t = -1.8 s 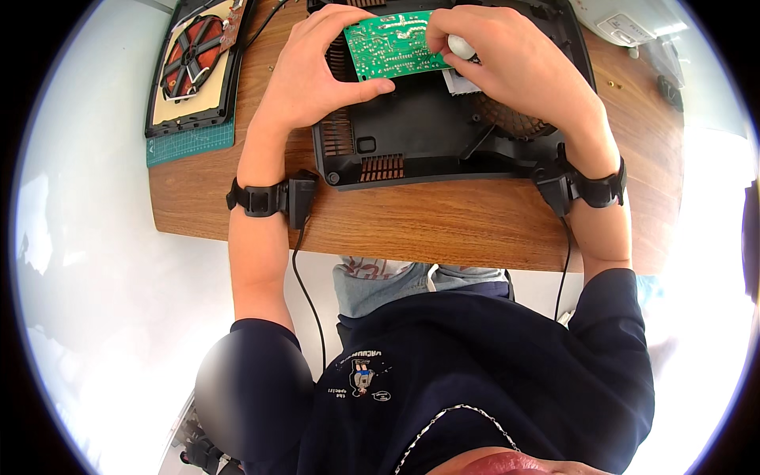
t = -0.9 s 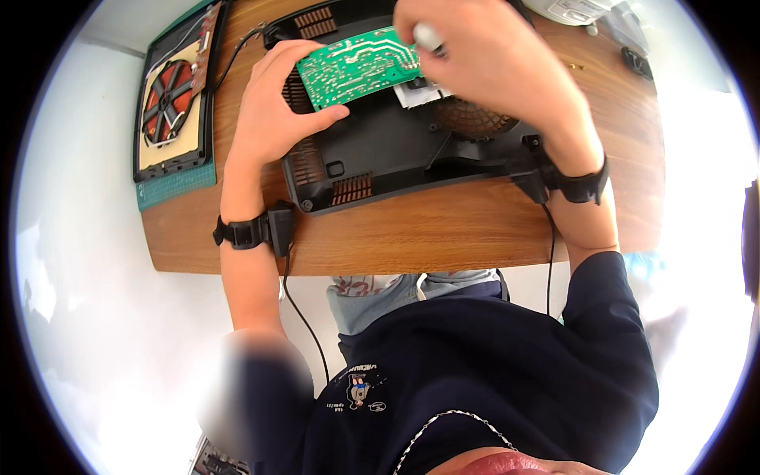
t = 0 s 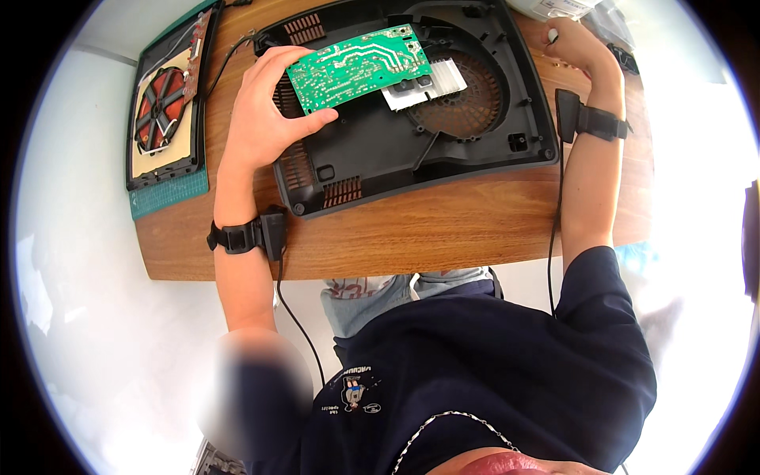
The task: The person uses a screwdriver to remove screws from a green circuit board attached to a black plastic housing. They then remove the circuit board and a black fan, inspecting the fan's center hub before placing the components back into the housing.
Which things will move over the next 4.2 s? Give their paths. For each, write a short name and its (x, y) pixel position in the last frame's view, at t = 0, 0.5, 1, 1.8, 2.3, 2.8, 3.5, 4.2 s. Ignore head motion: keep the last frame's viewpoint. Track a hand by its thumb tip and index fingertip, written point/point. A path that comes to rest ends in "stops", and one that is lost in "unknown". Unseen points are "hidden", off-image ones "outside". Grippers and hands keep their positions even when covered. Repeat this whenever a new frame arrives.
green circuit board: (360, 68) (361, 64) (340, 32) (135, 91) (159, 84) (167, 81) stops
stars-and-stripes screwdriver: (552, 37) (559, 20) (487, 27) (454, 60) (454, 62) (449, 67) (448, 61) (479, 44)
finned aluminium heat sink: (426, 85) (426, 85) (426, 85) (422, 82) (425, 79) (420, 81) (383, 71) (152, 61)
left hand: (327, 112)/(312, 57) (333, 107)/(315, 57) (286, 70)/(291, 48) (139, 90)/(137, 91) (176, 88)/(144, 118) (187, 90)/(144, 113) (318, 89)/(300, 24) (161, 79)/(141, 81)
right hand: (551, 51)/(548, 44) (550, 33)/(551, 25) (475, 40)/(473, 27) (453, 77)/(432, 52) (454, 83)/(428, 54) (452, 85)/(430, 60) (410, 78)/(384, 65) (437, 51)/(396, 26)

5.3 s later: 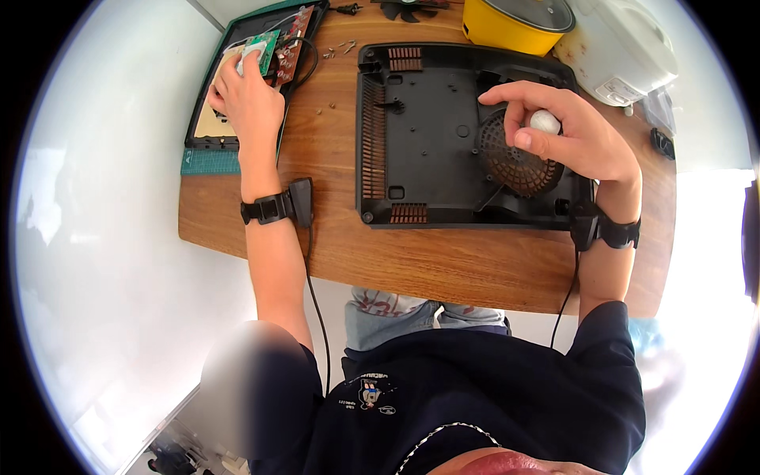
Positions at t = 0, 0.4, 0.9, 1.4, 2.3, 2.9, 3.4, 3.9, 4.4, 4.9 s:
stars-and-stripes screwdriver: (545, 125) (586, 123) (622, 120) (627, 124) (625, 137) (586, 121) (591, 130) (581, 105) stops
black cooling fan: (405, 7) (405, 7) (405, 8) (400, 15) (452, 45) (481, 77) (482, 87) (494, 60) (506, 77) (510, 77)
left hand: (257, 82)/(255, 54) (355, 18)/outside (411, 18)/(405, 3) (405, 18)/outside (402, 21)/(456, 12) (450, 66)/(481, 29) (458, 71)/(483, 23) (423, 34)/(465, 20) (477, 34)/(477, 37) (479, 35)/(473, 44)
right hand: (513, 138)/(488, 107) (545, 110)/(521, 79) (625, 81)/(576, 55) (626, 74)/(583, 52) (604, 82)/(587, 52) (523, 109)/(550, 80) (524, 106)/(555, 92) (534, 87)/(543, 68) (532, 111)/(517, 45) (521, 95)/(521, 40)

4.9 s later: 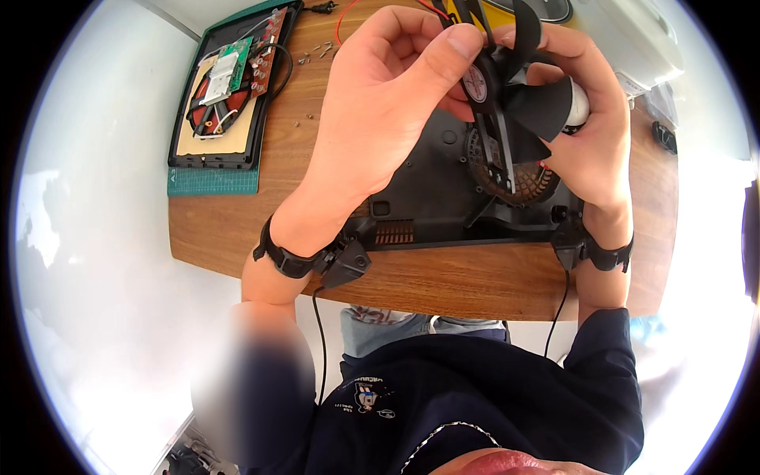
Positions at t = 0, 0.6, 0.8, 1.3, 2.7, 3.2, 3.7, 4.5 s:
stars-and-stripes screwdriver: (576, 114) (548, 156) (548, 156) (553, 151) (549, 161) (548, 159) (541, 158) (539, 154)
black cooling fan: (499, 81) (506, 63) (508, 62) (519, 56) (533, 75) (520, 62) (497, 44) (506, 60)
round label sticker: (475, 83) (493, 65) (495, 64) (509, 56) (532, 75) (518, 62) (497, 42) (506, 59)
left hand: (460, 33)/(454, 43) (534, 98)/(483, 32) (557, 137)/(483, 30) (483, 70)/(438, 11) (523, 113)/(530, 18) (518, 103)/(500, 18) (500, 71)/outside (505, 83)/(501, 8)
right hand: (512, 101)/(512, 36) (514, 94)/(522, 25) (517, 97)/(527, 25) (538, 89)/(542, 15) (548, 85)/(532, 29) (540, 98)/(533, 34) (543, 126)/(509, 55) (523, 88)/(506, 71)

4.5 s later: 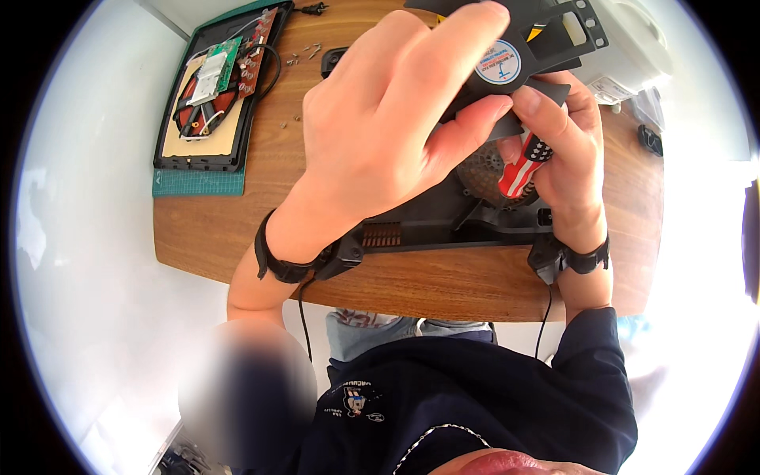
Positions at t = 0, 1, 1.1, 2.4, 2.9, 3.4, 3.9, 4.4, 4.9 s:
stars-and-stripes screwdriver: (530, 156) (533, 158) (533, 158) (528, 160) (526, 159) (525, 157) (525, 157) (517, 166) (512, 182)
black cooling fan: (499, 63) (499, 60) (499, 60) (493, 54) (486, 51) (489, 52) (488, 55) (467, 66) (466, 74)
round label sticker: (499, 62) (501, 59) (501, 59) (493, 52) (486, 49) (487, 50) (488, 55) (464, 65) (461, 77)
left hand: (498, 85)/(498, 11) (464, 90)/(488, 51) (464, 90)/(487, 48) (459, 84)/(492, 53) (455, 79)/(490, 51) (464, 88)/(459, 34) (476, 82)/(476, 21) (455, 70)/(466, 34) (445, 89)/(447, 46)
right hand: (515, 91)/(498, 74) (515, 91)/(496, 70) (515, 92)/(495, 71) (517, 81)/(492, 65) (510, 83)/(491, 66) (514, 78)/(492, 64) (514, 81)/(493, 64) (486, 99)/(477, 81) (481, 122)/(474, 94)

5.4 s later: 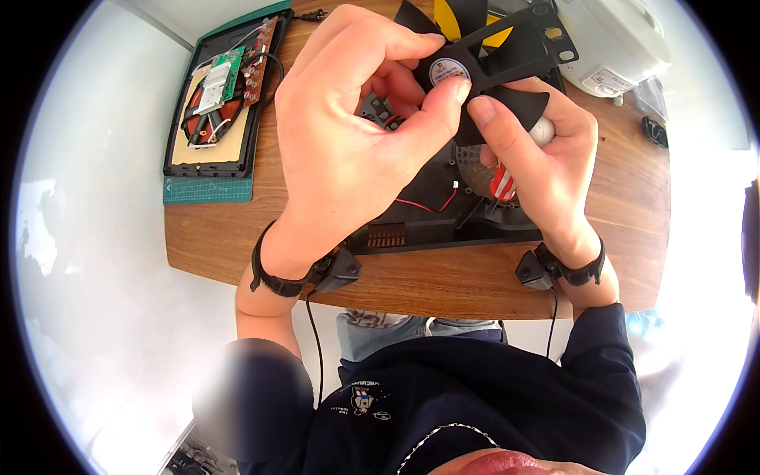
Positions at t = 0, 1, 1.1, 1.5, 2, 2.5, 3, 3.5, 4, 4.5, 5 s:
stars-and-stripes screwdriver: (506, 177) (500, 178) (501, 176) (497, 181) (515, 178) (540, 139) (531, 143) (532, 126) (541, 125) (538, 130) (510, 175)
black cooling fan: (455, 71) (454, 72) (454, 70) (453, 70) (478, 55) (470, 58) (460, 66) (459, 61) (467, 55) (464, 56) (457, 58)
round label sticker: (449, 75) (446, 78) (446, 74) (440, 78) (471, 59) (454, 64) (446, 64) (439, 63) (452, 59) (449, 58) (442, 52)
left hand: (439, 88)/(437, 50) (431, 79)/(431, 44) (432, 84)/(436, 46) (424, 79)/(427, 44) (454, 83)/(457, 59) (437, 91)/(440, 78) (436, 95)/(426, 86) (423, 86)/(423, 73) (465, 91)/(436, 60) (440, 80)/(439, 66) (437, 73)/(432, 64)
right hand: (471, 108)/(466, 89) (464, 109)/(461, 88) (466, 107)/(462, 84) (462, 109)/(459, 81) (487, 99)/(489, 80) (472, 105)/(486, 74) (465, 110)/(477, 72) (465, 103)/(473, 76) (475, 93)/(479, 71) (472, 95)/(477, 71) (469, 93)/(471, 81)

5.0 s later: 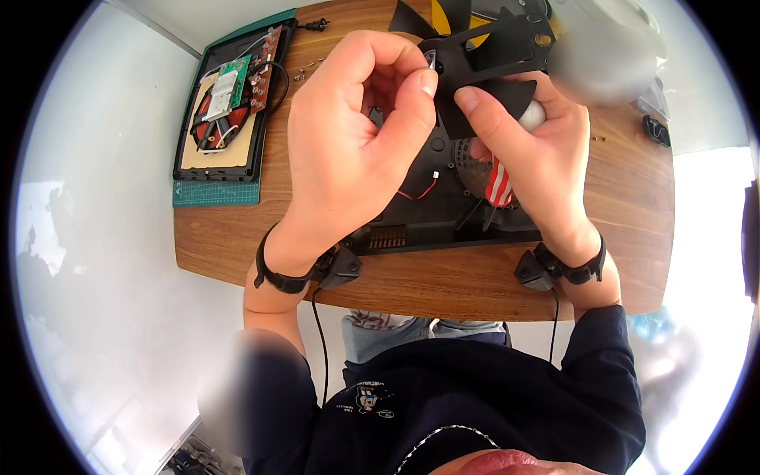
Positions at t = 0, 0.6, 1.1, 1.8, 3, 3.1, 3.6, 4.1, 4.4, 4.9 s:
black cooling fan: (446, 64) (445, 67) (452, 71) (470, 70) (471, 59) (470, 57) (469, 48) (458, 62) stops
round label sticker: (431, 59) (425, 61) (388, 34) (351, 26) (360, 18) (351, 16) (384, 32) (343, 22) (354, 26) (361, 28)
left hand: (428, 80)/(423, 71) (417, 79)/(414, 77) (316, 56)/(347, 36) (258, 61)/(319, 26) (337, 36)/(327, 28) (330, 37)/(322, 32) (362, 58)/(345, 46) (315, 54)/(295, 38) (323, 59)/(302, 42) (323, 63)/(310, 41)
right hand: (459, 98)/(462, 86) (460, 99)/(461, 95) (468, 98)/(464, 92) (498, 92)/(462, 98) (496, 82)/(464, 84) (495, 81)/(467, 81) (491, 88)/(471, 80) (484, 93)/(461, 92) (483, 94)/(462, 96) (485, 88)/(462, 87)

